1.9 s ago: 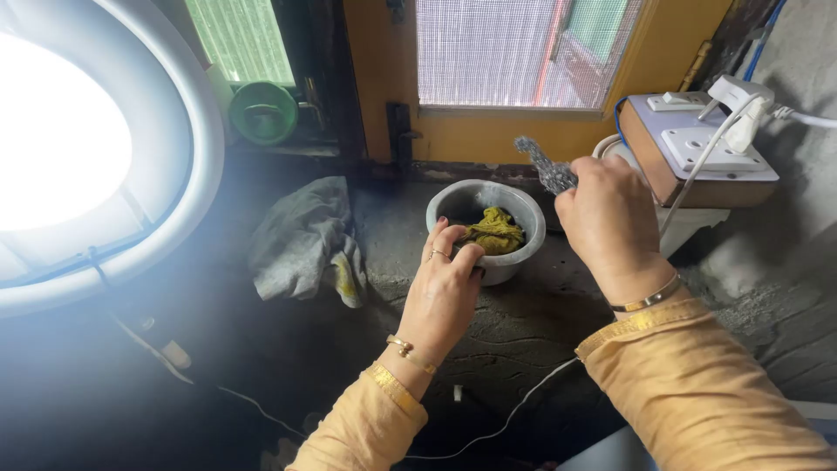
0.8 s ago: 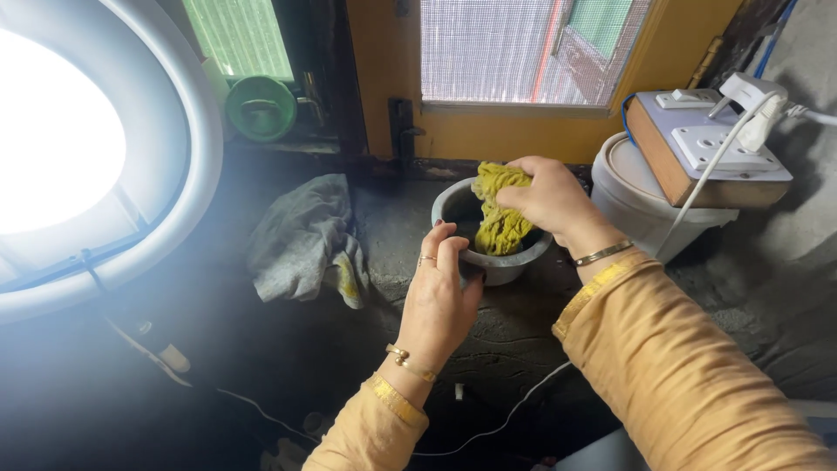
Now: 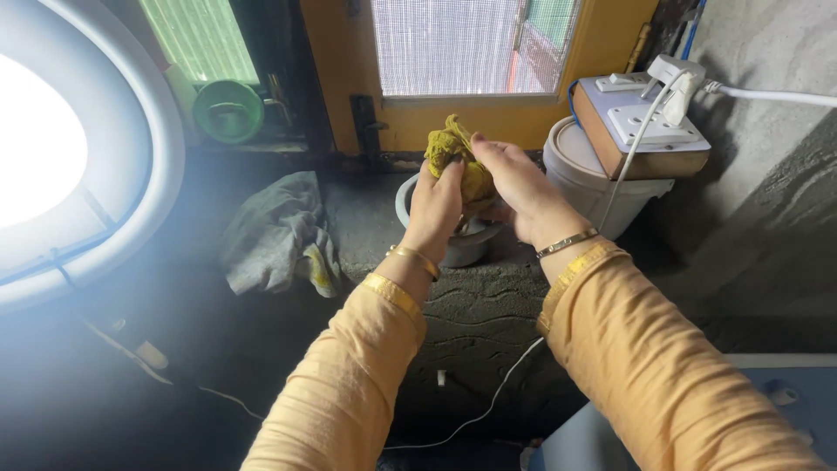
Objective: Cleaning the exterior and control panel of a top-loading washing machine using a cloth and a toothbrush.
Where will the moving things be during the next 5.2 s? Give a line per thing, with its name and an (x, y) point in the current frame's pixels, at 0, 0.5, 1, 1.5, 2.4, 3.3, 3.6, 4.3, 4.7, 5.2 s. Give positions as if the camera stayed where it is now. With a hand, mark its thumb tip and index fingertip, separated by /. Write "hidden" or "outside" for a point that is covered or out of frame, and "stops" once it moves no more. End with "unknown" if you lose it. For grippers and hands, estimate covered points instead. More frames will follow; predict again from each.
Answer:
yellow cloth: (460, 160) (457, 168) (447, 163) (459, 186) (473, 179) (691, 387) outside outside outside outside
left hand: (456, 161)/(458, 154) (453, 151)/(451, 166) (454, 149)/(460, 168) (435, 157)/(431, 163) (456, 155)/(456, 163) (647, 352)/(648, 358) outside/(686, 448) outside outside outside
right hand: (482, 140)/(463, 152) (473, 147)/(465, 156) (478, 148)/(462, 163) (468, 147)/(452, 160) (499, 121)/(498, 127) (731, 375)/(711, 354) outside/(835, 461) outside/(779, 470) outside outside

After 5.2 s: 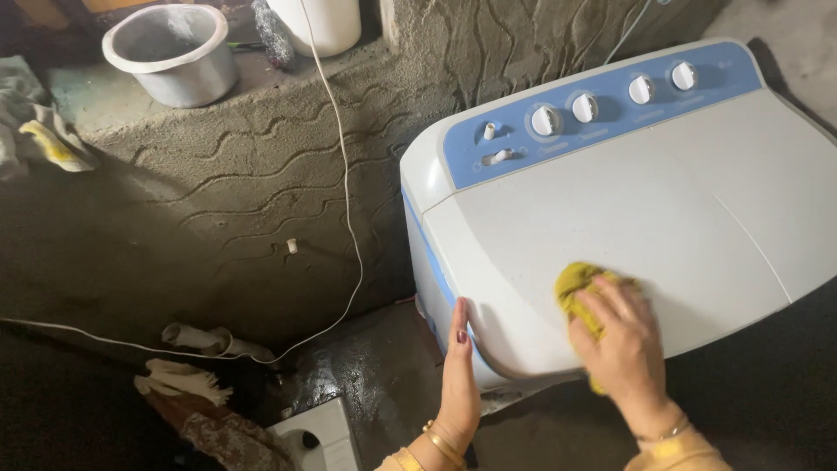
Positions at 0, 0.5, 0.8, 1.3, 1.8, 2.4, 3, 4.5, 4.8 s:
yellow cloth: (586, 296) (584, 306) (571, 250) (594, 193) (586, 166) (613, 157) (428, 186) (477, 214) (553, 258)
left hand: (460, 334)/(460, 302) (484, 343)/(469, 306) (524, 331)/(501, 294) (533, 300)/(500, 278) (536, 297)/(499, 275) (523, 281)/(485, 259) (504, 275)/(455, 258) (498, 273)/(458, 250) (493, 275)/(466, 250)
right hand: (574, 320)/(580, 299) (578, 333)/(582, 305) (557, 277)/(557, 252) (582, 214)/(579, 194) (571, 188)/(570, 165) (592, 176)/(599, 154) (445, 211)/(430, 203) (487, 244)/(471, 230) (578, 284)/(555, 266)

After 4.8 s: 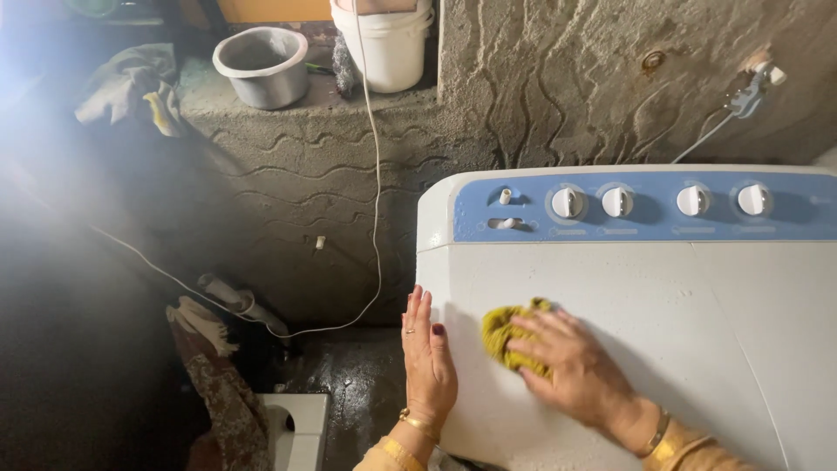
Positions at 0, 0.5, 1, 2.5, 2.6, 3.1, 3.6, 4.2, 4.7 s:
yellow cloth: (511, 335) (466, 378) (467, 326) (608, 332) (629, 297) (654, 314) (666, 264) (709, 256) (785, 320)
left hand: (436, 327)/(427, 294) (419, 327)/(427, 299) (432, 328)/(439, 303) (471, 363)/(455, 325) (484, 368)/(463, 330) (552, 396)/(511, 361) (638, 408)/(593, 366) (688, 389)/(642, 348) (677, 390)/(637, 350)
right hand: (525, 371)/(511, 343) (468, 428)/(463, 403) (465, 358)/(466, 332) (602, 363)/(602, 332) (614, 320)/(618, 295) (661, 347)/(644, 318) (663, 292)/(655, 268) (700, 283)/(700, 257) (754, 349)/(763, 322)

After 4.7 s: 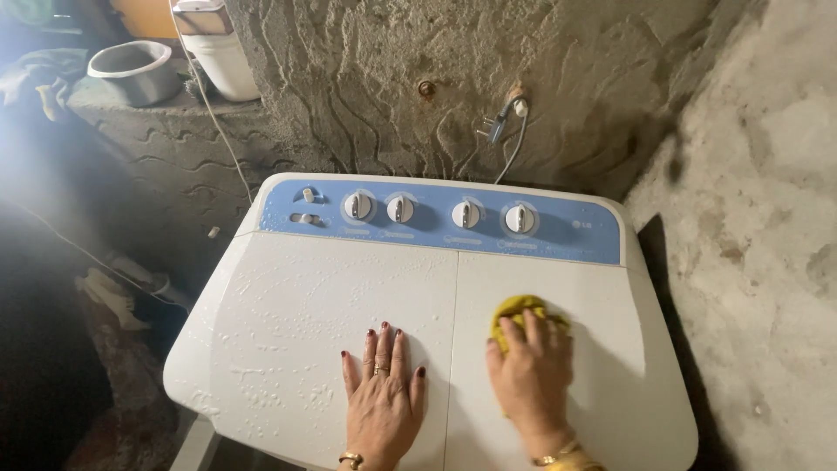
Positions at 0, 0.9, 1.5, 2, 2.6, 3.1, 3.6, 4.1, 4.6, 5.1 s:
yellow cloth: (521, 318) (415, 398) (359, 346) (482, 321) (507, 334) (345, 280) (440, 188) (376, 218) (384, 231) (353, 258)
left hand: (417, 372)/(393, 333) (381, 397)/(375, 355) (281, 377)/(263, 339) (273, 378)/(255, 338) (285, 374)/(258, 341) (293, 352)/(264, 322) (343, 322)/(319, 289) (343, 315)/(319, 282) (345, 313)/(320, 280) (345, 322)/(319, 284)
right hand: (490, 342)/(506, 318) (393, 454)/(406, 431) (330, 386)/(342, 357) (465, 344)/(479, 325) (497, 361)/(508, 335) (334, 315)/(336, 289) (428, 210)/(433, 187) (376, 240)/(381, 212) (376, 251)/(387, 222) (351, 282)/(353, 255)

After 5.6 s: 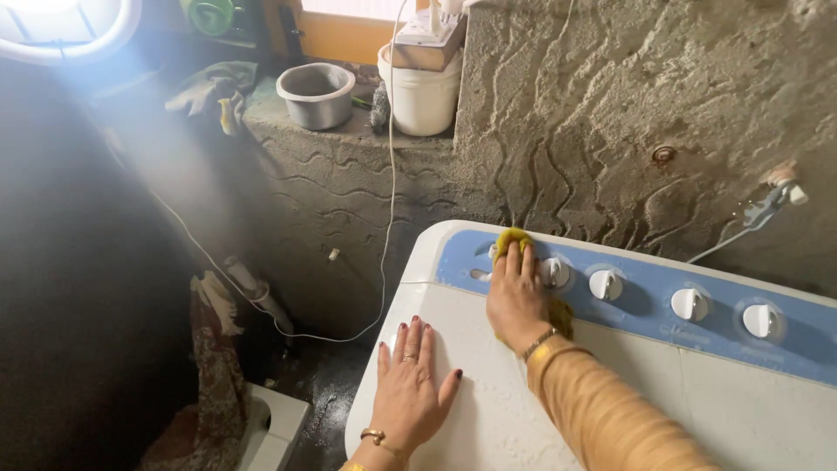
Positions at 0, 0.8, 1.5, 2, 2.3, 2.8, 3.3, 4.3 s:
yellow cloth: (518, 255) (517, 302) (457, 272) (476, 328) (513, 286) (516, 298) (535, 362) (551, 349)
left hand: (456, 373)/(423, 328) (451, 376)/(423, 324) (454, 379)/(427, 327) (452, 375)/(426, 326) (451, 374)/(425, 326) (452, 373)/(426, 326) (452, 373)/(427, 325) (502, 396)/(481, 345)
right hand: (503, 280)/(510, 249) (463, 264)/(467, 254) (449, 253)/(440, 234) (474, 332)/(457, 313) (509, 264)/(511, 243) (503, 292)/(508, 259) (507, 359)/(505, 307) (550, 309)/(571, 280)

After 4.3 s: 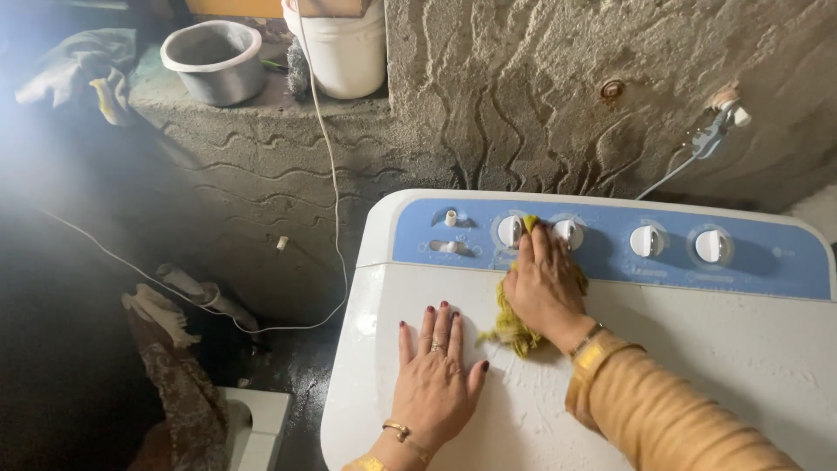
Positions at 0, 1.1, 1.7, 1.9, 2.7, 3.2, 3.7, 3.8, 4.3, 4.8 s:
yellow cloth: (523, 304) (581, 275) (576, 294) (572, 278) (610, 282) (657, 313) (704, 225) (746, 227) outside outside
left hand: (481, 364)/(451, 315) (570, 391)/(540, 336) (584, 392)/(554, 336) (583, 392)/(553, 337) (585, 392)/(554, 337) (581, 395)/(550, 340) (566, 397)/(543, 339) (563, 399)/(541, 341) (547, 396)/(529, 340) (529, 385)/(516, 330)
right hand: (517, 263)/(535, 229) (595, 221)/(588, 202) (602, 268)/(593, 230) (597, 252)/(583, 221) (605, 289)/(584, 265) (671, 320)/(637, 296) (739, 224)/(720, 203) (788, 249)/(783, 215) outside outside

